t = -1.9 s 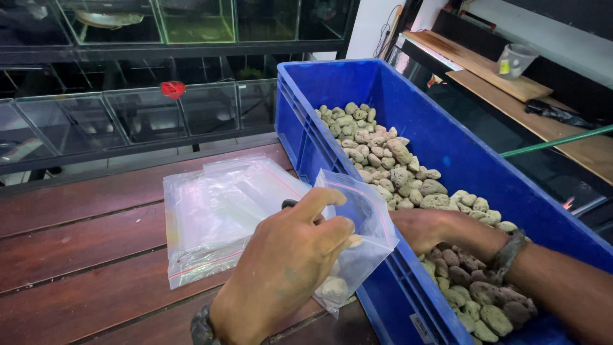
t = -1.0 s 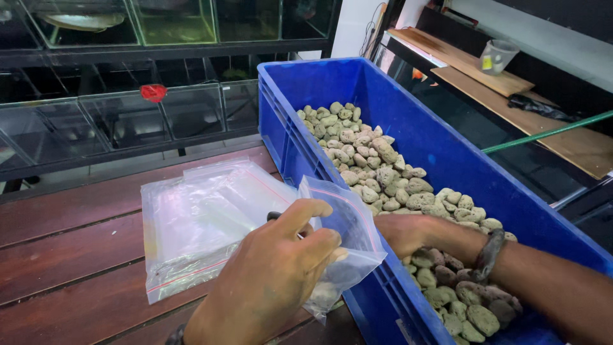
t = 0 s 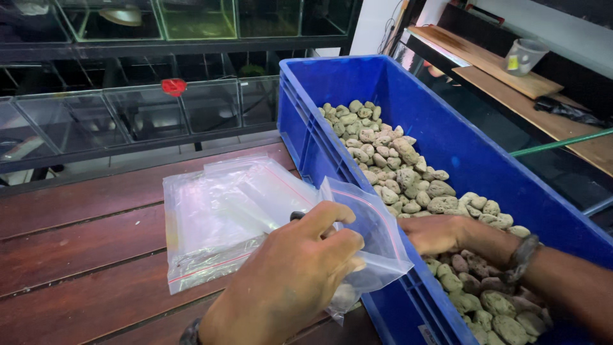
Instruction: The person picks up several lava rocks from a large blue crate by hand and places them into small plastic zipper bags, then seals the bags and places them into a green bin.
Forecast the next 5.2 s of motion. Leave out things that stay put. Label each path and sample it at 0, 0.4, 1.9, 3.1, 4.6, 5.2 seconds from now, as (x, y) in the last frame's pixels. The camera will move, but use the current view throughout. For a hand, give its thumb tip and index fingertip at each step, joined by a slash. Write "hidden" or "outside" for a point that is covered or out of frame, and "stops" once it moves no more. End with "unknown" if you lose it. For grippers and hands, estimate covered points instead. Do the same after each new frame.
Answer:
clear zipper bag: (366, 245) (364, 246) (362, 251) (361, 253) (172, 277) (188, 252)
handful of lava rocks: hidden hidden (397, 180) (340, 291) (187, 315) (191, 291)
left hand: (357, 262)/(345, 256) (352, 259)/(349, 251) (355, 255)/(350, 249) (344, 248)/(341, 250) (182, 341)/(165, 271) (195, 336)/(182, 283)
right hand: (386, 266)/(368, 254) (383, 268)/(365, 256) (413, 218)/(395, 200) (367, 214)/(353, 216) (218, 209)/(224, 209) (201, 322)/(200, 269)

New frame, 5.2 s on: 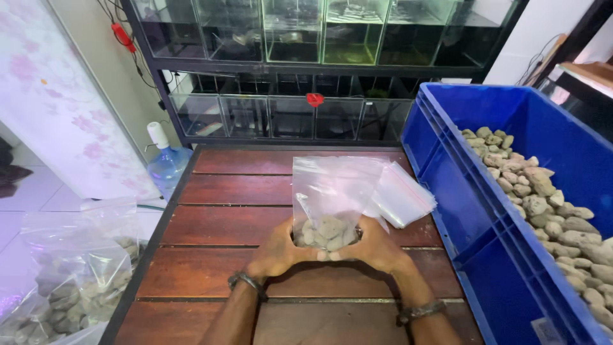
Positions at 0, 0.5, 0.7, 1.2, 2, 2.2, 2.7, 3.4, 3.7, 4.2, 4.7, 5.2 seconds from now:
clear zipper bag: (330, 206) (327, 210) (325, 212) (327, 230) (327, 236) (329, 235) (339, 221) (333, 214) (328, 214) (330, 213) (331, 219) (332, 219)
left hand: (328, 261)/(320, 227) (328, 254)/(320, 226) (329, 253)/(323, 225) (337, 249)/(329, 220) (333, 249)/(327, 217) (333, 246)/(327, 215) (331, 247)/(329, 219) (336, 251)/(328, 226) (317, 191)/(317, 189) (314, 182)/(314, 184) (333, 184)/(328, 180) (328, 181)/(330, 178)
right hand: (329, 257)/(332, 223) (392, 191)/(382, 166) (344, 163)/(333, 167) (348, 211)/(345, 205) (353, 224)/(351, 224) (353, 228)/(349, 222) (497, 157)/(489, 132) (377, 190)/(378, 187) (360, 193)/(361, 183) (358, 187)/(351, 167) (337, 182)/(338, 188) (339, 178)/(347, 187)

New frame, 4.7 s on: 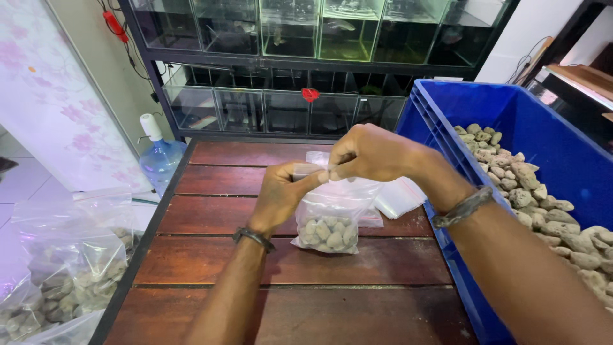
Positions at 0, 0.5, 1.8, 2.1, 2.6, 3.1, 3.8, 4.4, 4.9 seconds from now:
clear zipper bag: (329, 209) (331, 210) (330, 214) (307, 213) (89, 202) (28, 279) (48, 296) (53, 288) (72, 284)
handful of lava rocks: (327, 234) (329, 235) (323, 240) (308, 237) (101, 243) (43, 301) (66, 314) (61, 306) hidden
left hand: (331, 175)/(327, 172) (327, 173)/(329, 170) (318, 180)/(323, 182) (282, 186)/(288, 191) (43, 252)/(78, 251) outside/(36, 289) (59, 307)/(18, 341) (105, 319)/(66, 310) (66, 290)/(70, 285)
right hand: (336, 173)/(337, 179) (338, 169)/(346, 178) (370, 171)/(373, 164) (320, 181)/(336, 186) (79, 151)/(117, 175) (24, 237)/(39, 247) (60, 260)/(73, 269) (86, 268)/(100, 269) (130, 213)/(134, 209)

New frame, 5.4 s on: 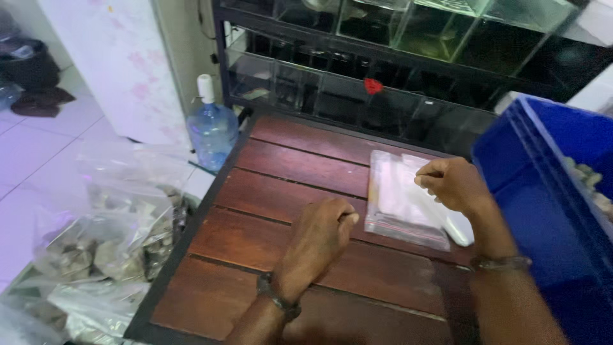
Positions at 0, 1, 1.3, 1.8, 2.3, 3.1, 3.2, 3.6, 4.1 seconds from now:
clear zipper bag: (436, 203) (442, 203) (425, 225) (428, 225) (409, 171) (453, 254) (453, 253) (453, 250) (443, 241)
left hand: (355, 217)/(352, 217) (420, 217)/(417, 216) (415, 221)/(405, 222) (423, 216)/(425, 222) (445, 157)/(438, 172) (481, 229)/(476, 232) (485, 232)/(481, 239) (474, 229)/(469, 237) (477, 237)/(466, 235)
right hand: (420, 182)/(419, 174) (448, 217)/(453, 206) (440, 217)/(442, 205) (443, 220)/(433, 213) (474, 148)/(471, 147) (478, 255)/(488, 247) (484, 248)/(484, 250) (499, 232)/(484, 248) (505, 239)/(517, 257)

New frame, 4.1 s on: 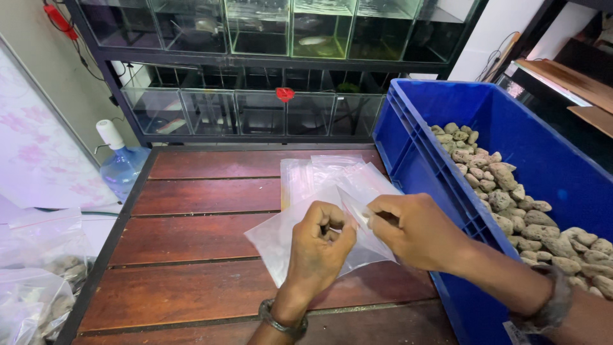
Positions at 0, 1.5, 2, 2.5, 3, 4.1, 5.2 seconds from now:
clear zipper bag: (324, 238) (415, 219) (455, 244) (473, 237) (477, 219) (465, 227) (451, 238)
left hand: (352, 225)/(341, 227) (410, 213)/(390, 201) (446, 233)/(429, 224) (462, 220)/(441, 212) (462, 209)/(437, 210) (451, 219)/(428, 215) (449, 212)/(437, 209)
right hand: (375, 220)/(387, 233) (414, 204)/(428, 212) (484, 223)/(464, 234) (496, 247)/(485, 224) (489, 243)/(484, 224) (484, 242)/(475, 234) (466, 174)/(463, 161)

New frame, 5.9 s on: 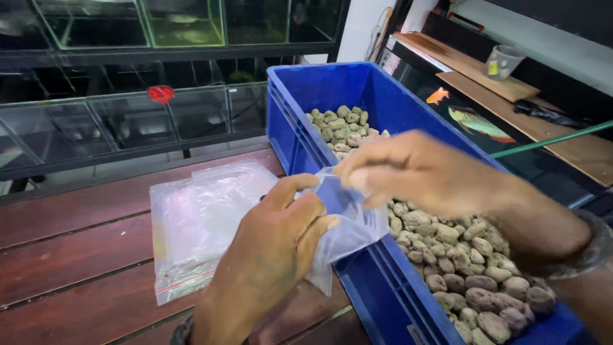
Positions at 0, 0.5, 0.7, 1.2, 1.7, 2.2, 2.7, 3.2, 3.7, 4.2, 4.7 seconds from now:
clear zipper bag: (343, 228) (344, 230) (341, 232) (346, 246) stops
handful of lava rocks: hidden hidden hidden hidden (417, 252) (428, 194) (351, 165) (338, 202) hidden hidden hidden
left hand: (332, 219)/(314, 226) (332, 231)/(317, 234) (331, 229)/(330, 231) (322, 234)/(321, 237) (321, 241)/(323, 244) (317, 239)/(320, 244) (319, 237)/(321, 236) (307, 234)/(314, 238) (310, 236)/(316, 242) (311, 236)/(320, 246) (317, 238)/(320, 247)
right hand: (355, 180)/(338, 193) (402, 268)/(382, 235) (399, 272)/(381, 257) (394, 281)/(382, 272) (405, 286)/(384, 278) (417, 217)/(405, 215) (326, 190)/(322, 196) (319, 175)/(316, 192) (401, 265)/(376, 228) (368, 270)/(349, 249) (362, 264)/(350, 253)

